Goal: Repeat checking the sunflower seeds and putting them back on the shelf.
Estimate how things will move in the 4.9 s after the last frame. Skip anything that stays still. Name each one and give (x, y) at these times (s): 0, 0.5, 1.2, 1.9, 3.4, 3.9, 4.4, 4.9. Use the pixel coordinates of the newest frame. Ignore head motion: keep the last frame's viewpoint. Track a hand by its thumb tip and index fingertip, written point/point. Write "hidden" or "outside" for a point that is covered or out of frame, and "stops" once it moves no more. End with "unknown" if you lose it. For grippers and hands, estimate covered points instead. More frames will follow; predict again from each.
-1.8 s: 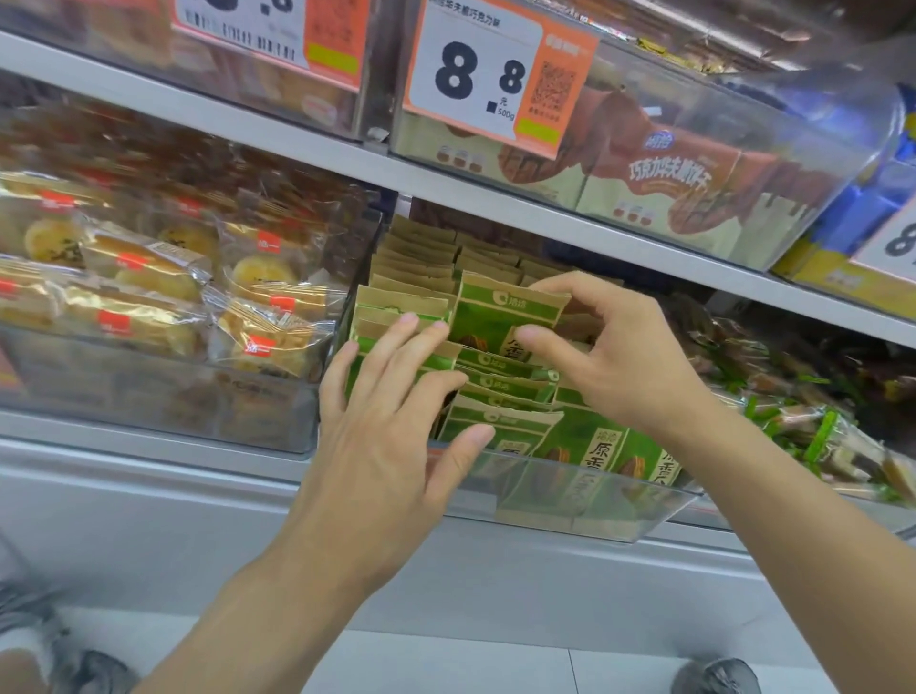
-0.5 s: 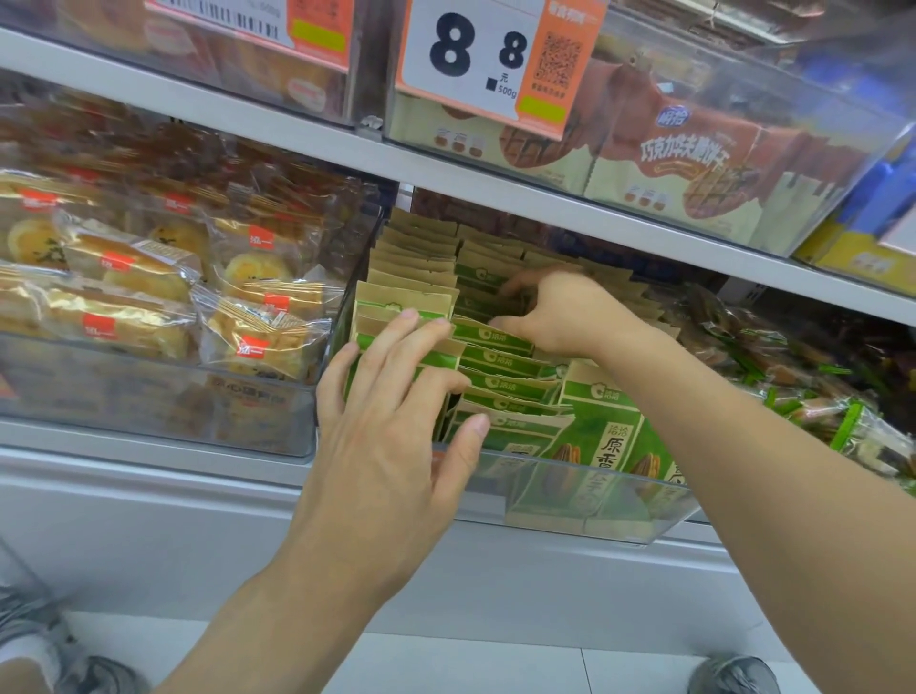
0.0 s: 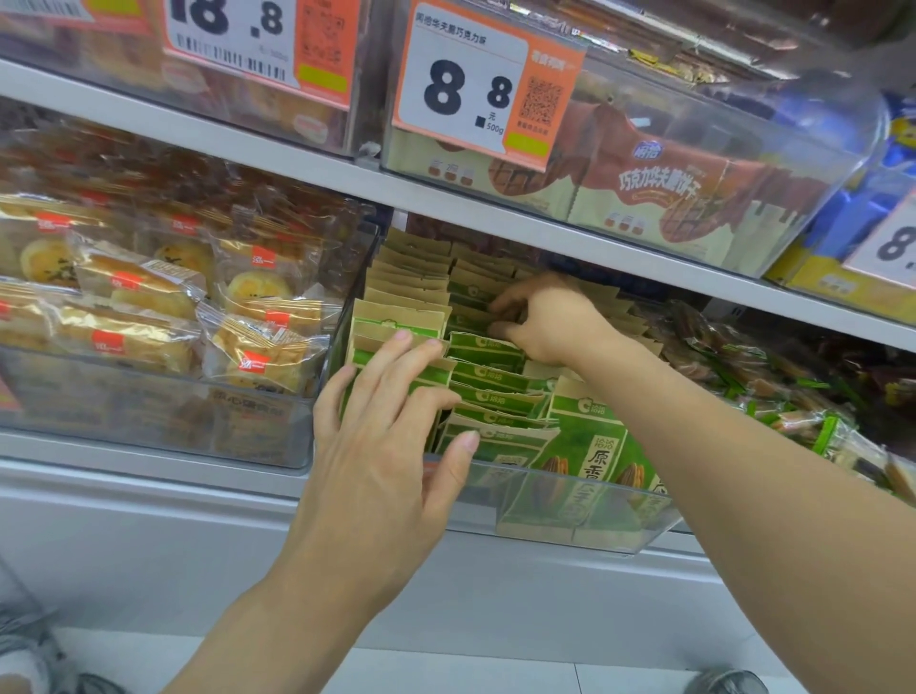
green sunflower seed packet: (479, 301) (491, 345) outside outside (542, 676) outside outside (590, 686)
left hand: (464, 431)/(457, 414) (464, 431)/(455, 405) (616, 640)/(594, 650) (497, 644)/(517, 661) (509, 642)/(511, 670) (541, 653)/(535, 686) (556, 663)/outside outside
right hand: (490, 328)/(489, 303) (514, 323)/(509, 333) (638, 557)/(633, 565) (559, 620)/(562, 658) outside/(558, 572) (579, 671)/(541, 601) (566, 619)/(560, 674) (594, 581)/(565, 625)

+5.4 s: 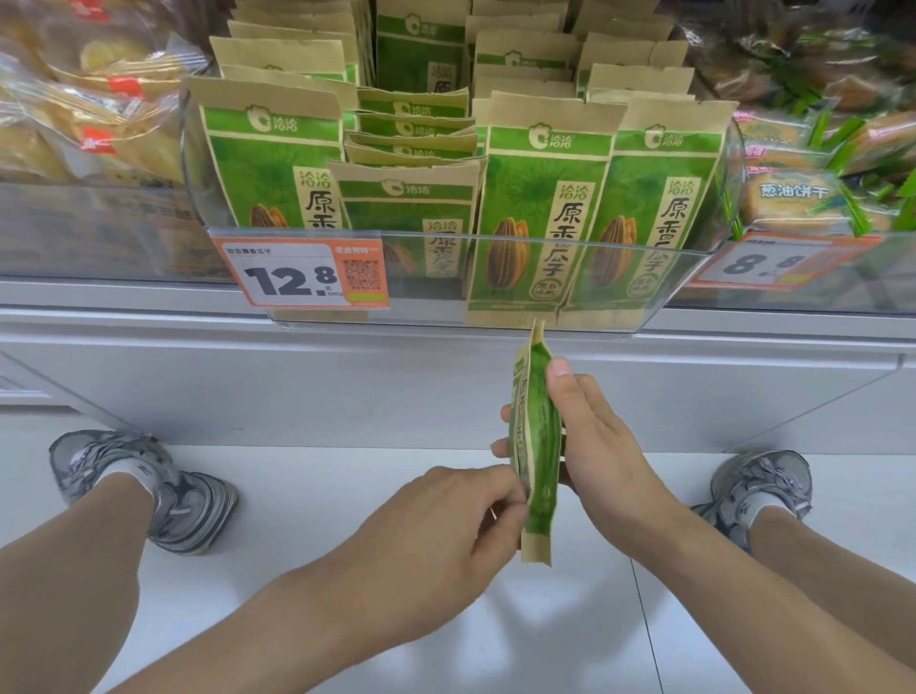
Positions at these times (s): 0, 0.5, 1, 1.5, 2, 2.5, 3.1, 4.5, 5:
green sunflower seed packet: (535, 441) (498, 436) (488, 479) (481, 468) (464, 448) (467, 459) (499, 449) (474, 470) (527, 297)
left hand: (528, 503)/(512, 529) (471, 436)/(480, 427) (505, 400)/(517, 425) (476, 393)/(530, 471) (452, 377)/(503, 428) (447, 387)/(511, 455) (464, 383)/(501, 412) (494, 435)/(496, 425) (456, 303)/(415, 229)
right hand: (551, 358)/(523, 391) (516, 374)/(529, 386) (517, 387)/(511, 427) (479, 435)/(493, 425) (472, 514)/(448, 403) (488, 544)/(452, 400) (490, 478)/(542, 350) (474, 494)/(478, 400) unknown

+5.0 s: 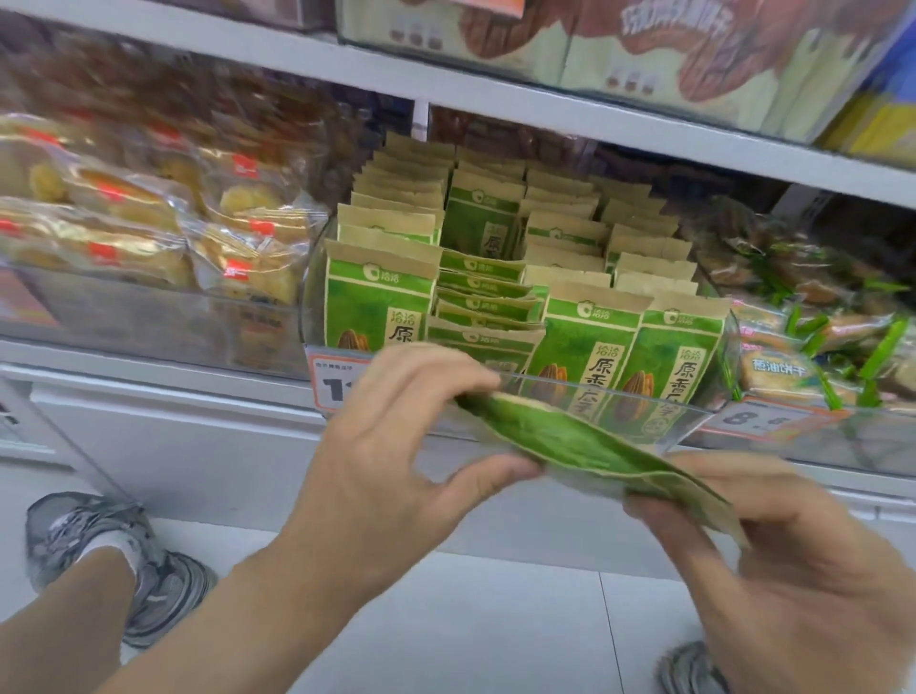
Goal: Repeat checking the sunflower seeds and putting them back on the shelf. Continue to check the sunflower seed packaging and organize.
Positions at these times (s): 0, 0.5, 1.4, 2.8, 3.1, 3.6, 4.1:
green sunflower seed packet: (587, 451) (546, 192) (478, 248) stops
green sunflower seed packet: (479, 219) (479, 219) (480, 193) (624, 494) (548, 627) (553, 609) (530, 580)
left hand: (529, 448)/(496, 381) (447, 333)/(435, 297) (458, 333)/(444, 271) (598, 510)/(577, 402) (534, 543)/(531, 558) (519, 548)/(519, 564) (506, 559)/(505, 552)

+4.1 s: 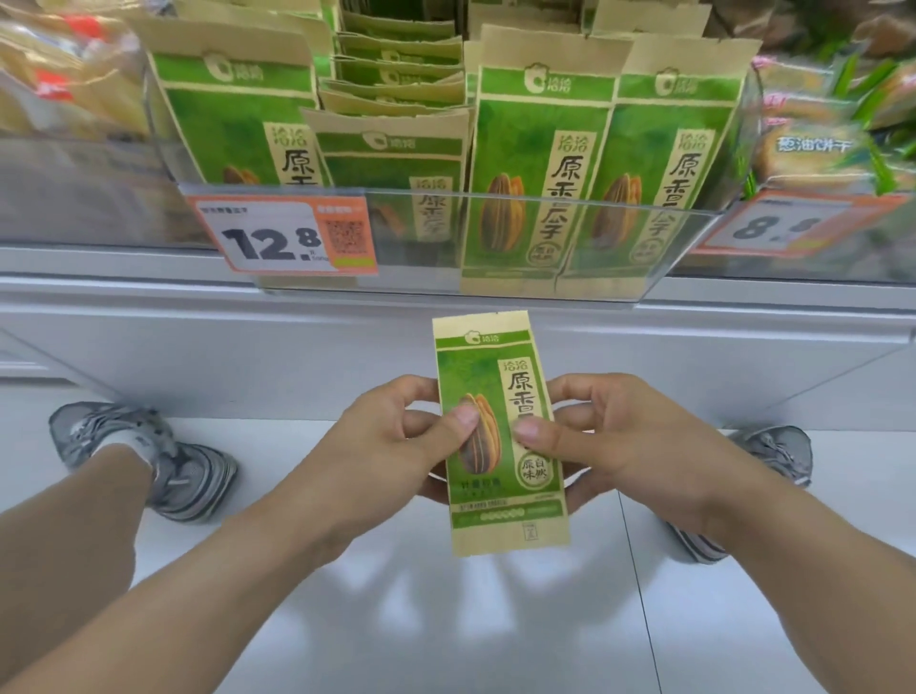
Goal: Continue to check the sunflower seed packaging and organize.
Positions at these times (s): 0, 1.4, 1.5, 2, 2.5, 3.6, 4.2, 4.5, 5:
green sunflower seed packet: (499, 432) (538, 500) (531, 496) (541, 465) (525, 446) (502, 412) (492, 416) (489, 429) (488, 476)
left hand: (469, 413)/(474, 408) (512, 439)/(531, 442) (510, 434)/(520, 448) (547, 510)/(508, 508) (521, 498)/(504, 516) (492, 453)/(478, 476) (452, 428)/(474, 411) (472, 392)/(479, 334) (488, 399)/(544, 473)
right hand: (519, 428)/(513, 424) (514, 383)/(475, 395) (519, 391)/(475, 387) (548, 362)/(501, 387) (501, 374)/(517, 353) (529, 502)/(497, 373) (539, 378)/(535, 368) (528, 380)/(533, 404) (526, 387)/(518, 441)

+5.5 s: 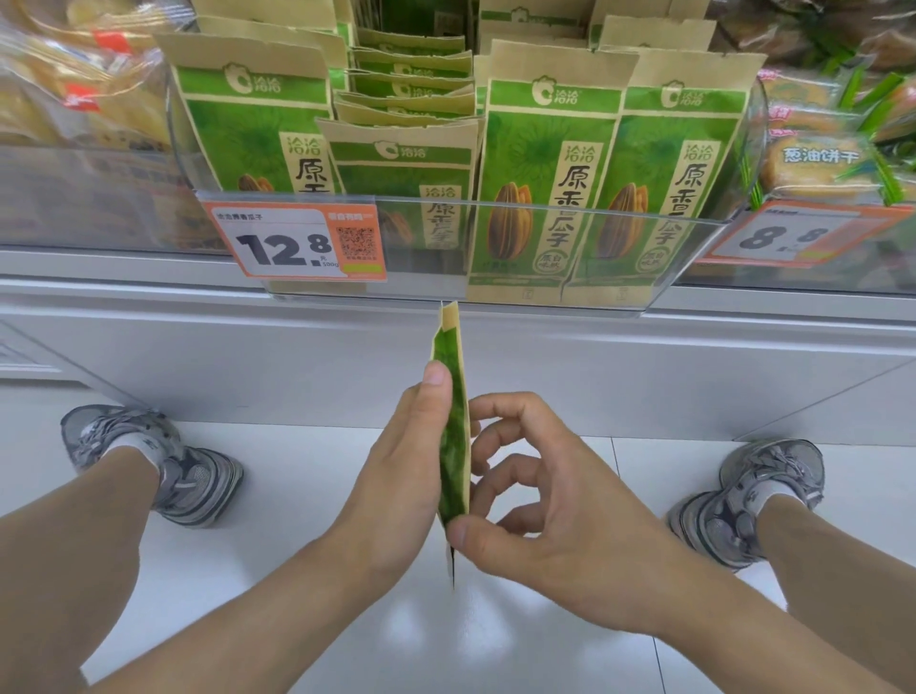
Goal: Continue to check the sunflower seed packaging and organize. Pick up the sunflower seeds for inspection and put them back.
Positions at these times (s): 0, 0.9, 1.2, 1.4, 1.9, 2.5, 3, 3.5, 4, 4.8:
green sunflower seed packet: (452, 432) (484, 435) (489, 432) (484, 433) (494, 436) (483, 432) (497, 355) (459, 173) outside (414, 11)
left hand: (433, 356)/(489, 409) (443, 354)/(527, 380) (439, 380)/(488, 395) (434, 379)/(485, 398) (450, 397)/(475, 419) (512, 424)/(489, 381) (485, 362)/(488, 338) (317, 122)/(279, 47) (324, 130)/(343, 126) (323, 123)/(343, 134)
right hand: (451, 536)/(456, 421) (475, 526)/(504, 342) (503, 446)/(500, 345) (500, 498)/(494, 354) (553, 527)/(507, 358) (512, 498)/(481, 368) (518, 386)/(548, 286) unknown

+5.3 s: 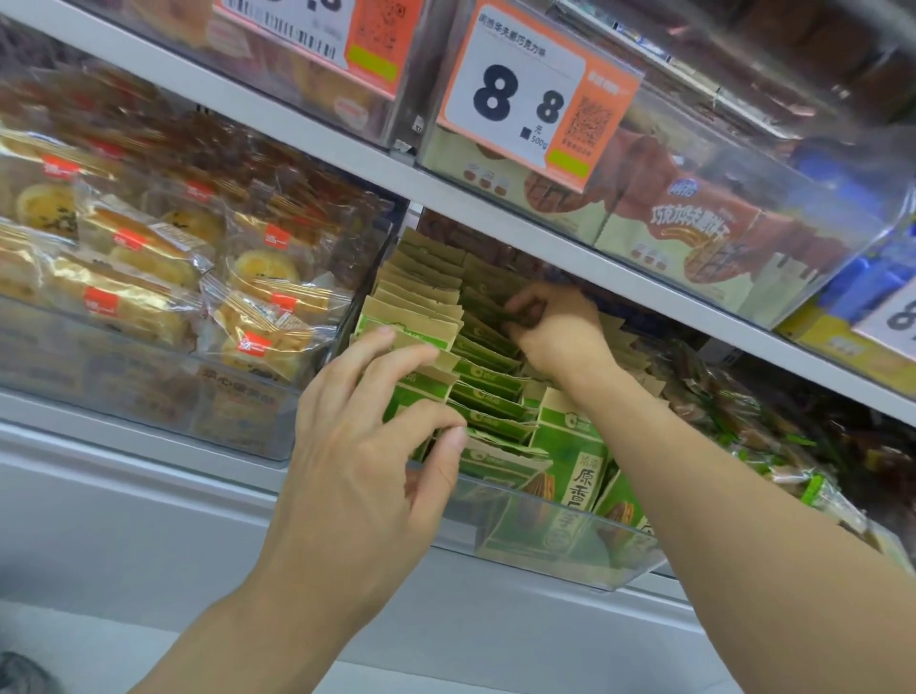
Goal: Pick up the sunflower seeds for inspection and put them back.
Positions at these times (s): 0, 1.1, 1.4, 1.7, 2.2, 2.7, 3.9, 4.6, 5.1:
green sunflower seed packet: (491, 305) outside outside outside outside outside outside outside outside
left hand: (456, 432)/(460, 441) outside outside outside outside outside (460, 659)/outside (483, 693)/outside outside
right hand: (507, 324)/(502, 311) (576, 669)/(574, 656) (542, 657)/outside (549, 657)/(544, 690) (518, 691)/outside outside outside/(458, 693) (517, 667)/outside (540, 650)/outside

